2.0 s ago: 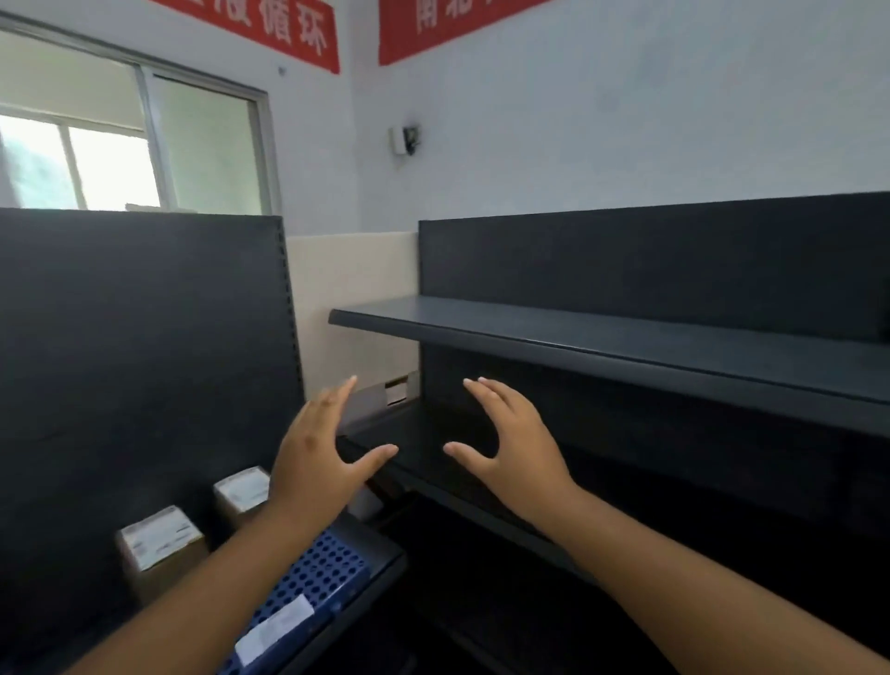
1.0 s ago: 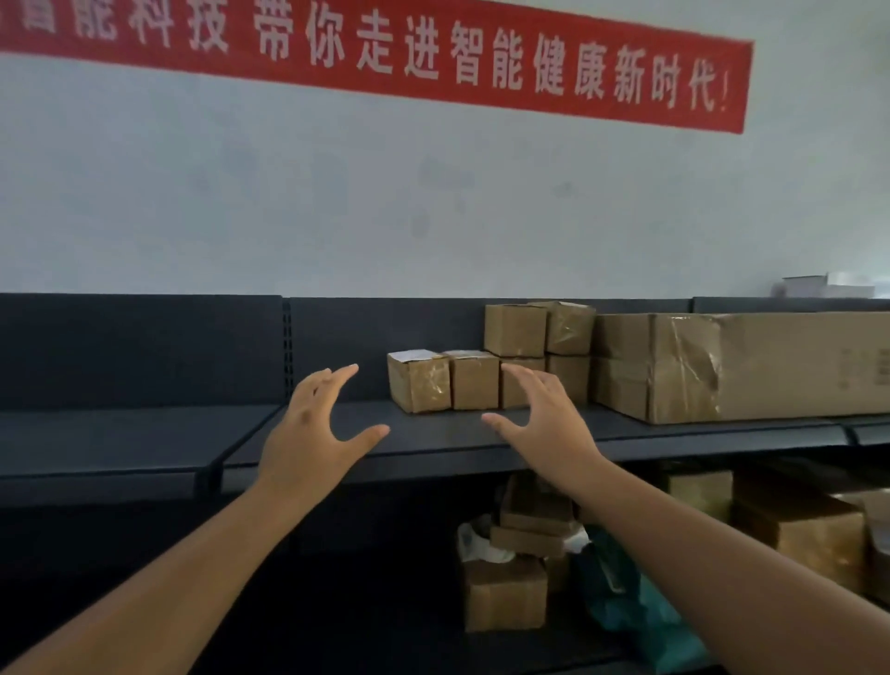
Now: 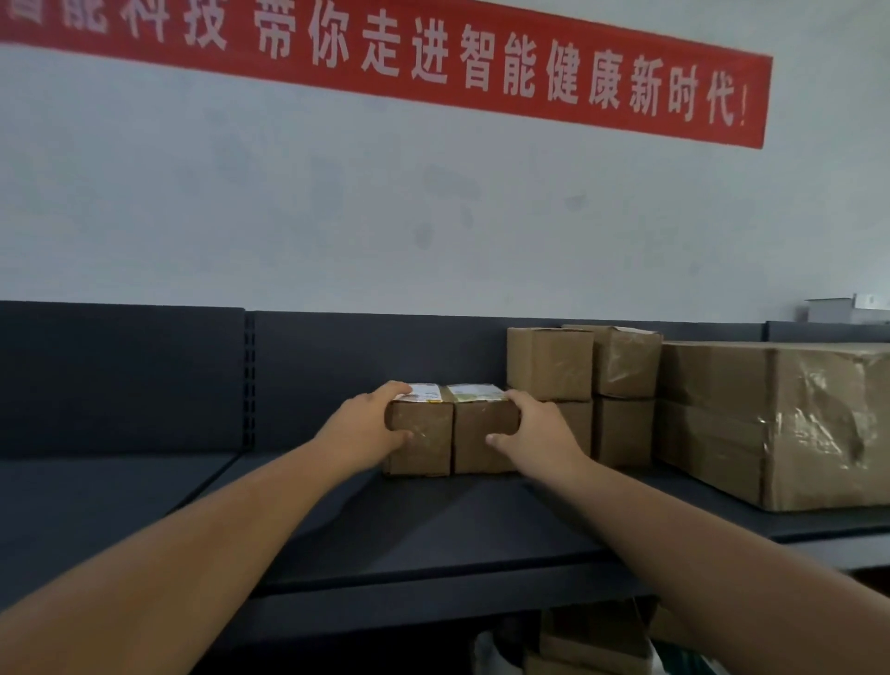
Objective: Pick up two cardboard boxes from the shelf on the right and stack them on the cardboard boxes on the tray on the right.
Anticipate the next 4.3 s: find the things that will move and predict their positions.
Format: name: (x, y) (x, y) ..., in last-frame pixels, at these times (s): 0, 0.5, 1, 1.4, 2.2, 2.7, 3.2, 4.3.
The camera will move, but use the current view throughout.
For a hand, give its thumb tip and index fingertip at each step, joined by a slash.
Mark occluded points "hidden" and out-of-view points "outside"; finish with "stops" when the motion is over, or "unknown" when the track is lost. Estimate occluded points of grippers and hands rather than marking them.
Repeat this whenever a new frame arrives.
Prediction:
small labeled cardboard box: (419, 431) (418, 429) (401, 426) (141, 475) hidden hidden hidden hidden
small labeled cardboard box: (484, 430) (483, 426) (479, 418) (331, 435) hidden hidden hidden hidden
left hand: (410, 434)/(408, 388) (418, 435)/(411, 392) (402, 446)/(395, 387) (143, 516)/(114, 430) unknown
right hand: (487, 431)/(508, 385) (488, 433)/(489, 387) (481, 432)/(486, 375) (341, 460)/(344, 388) unknown

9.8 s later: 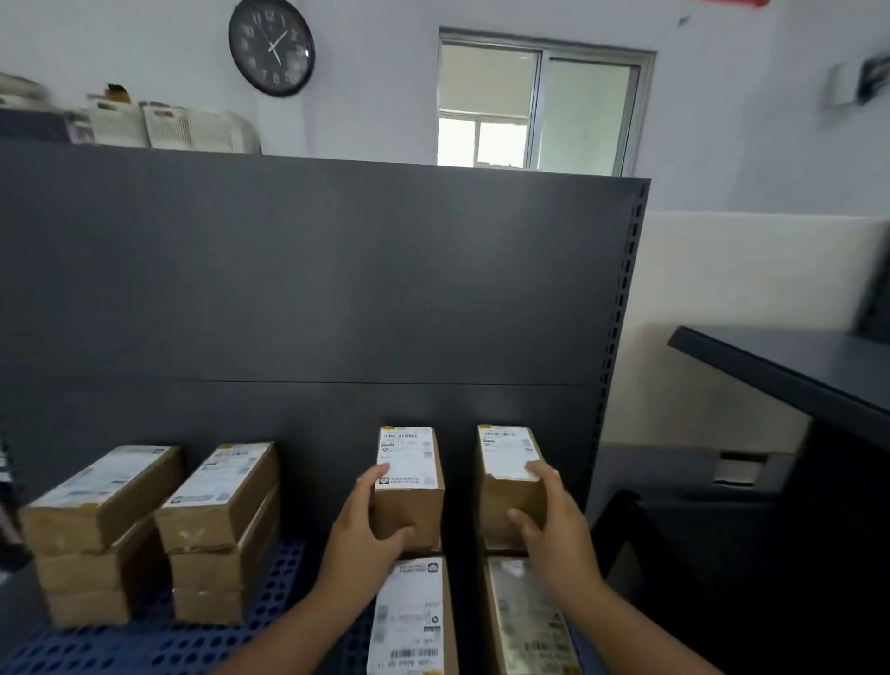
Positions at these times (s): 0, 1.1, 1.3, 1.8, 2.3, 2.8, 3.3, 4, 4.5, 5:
small labeled cardboard box: (510, 486) (498, 473) stops
left hand: (414, 533)/(394, 469) (485, 543)/(454, 445) (566, 571)/(535, 439) unknown
right hand: (513, 511)/(525, 467) (595, 531)/(628, 455) (701, 582)/(764, 473) unknown

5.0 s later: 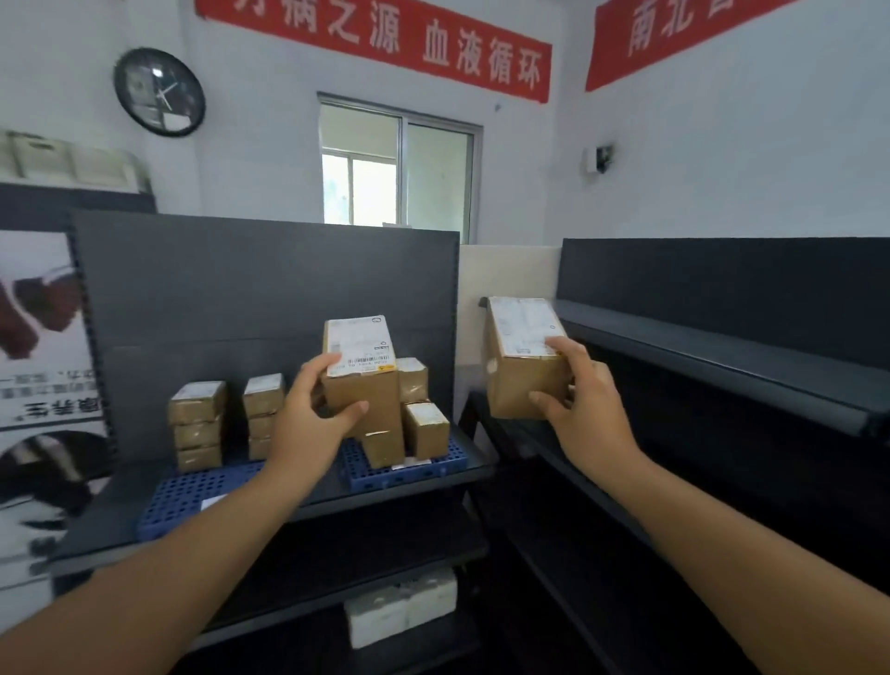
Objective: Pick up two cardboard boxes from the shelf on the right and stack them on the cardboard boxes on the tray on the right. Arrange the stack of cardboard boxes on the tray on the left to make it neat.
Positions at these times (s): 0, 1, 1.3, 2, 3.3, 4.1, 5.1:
small labeled cardboard box: (412, 380) (412, 380) (412, 380) (412, 380) (399, 366) stops
small labeled cardboard box: (362, 376) (382, 393) (380, 398) stops
small labeled cardboard box: (526, 358) (429, 379) (427, 388) (423, 389) stops
left hand: (366, 402)/(341, 352) (385, 406)/(375, 378) (381, 413)/(373, 386) (391, 428)/(370, 391) (365, 384)/(360, 382) (358, 380)/(356, 379) (202, 405)/(183, 388)
right hand: (535, 393)/(547, 338) (435, 393)/(436, 366) (433, 406)/(434, 376) (428, 418)/(436, 374) (418, 380)/(415, 374) (441, 376)/(435, 369) (285, 379)/(291, 347)

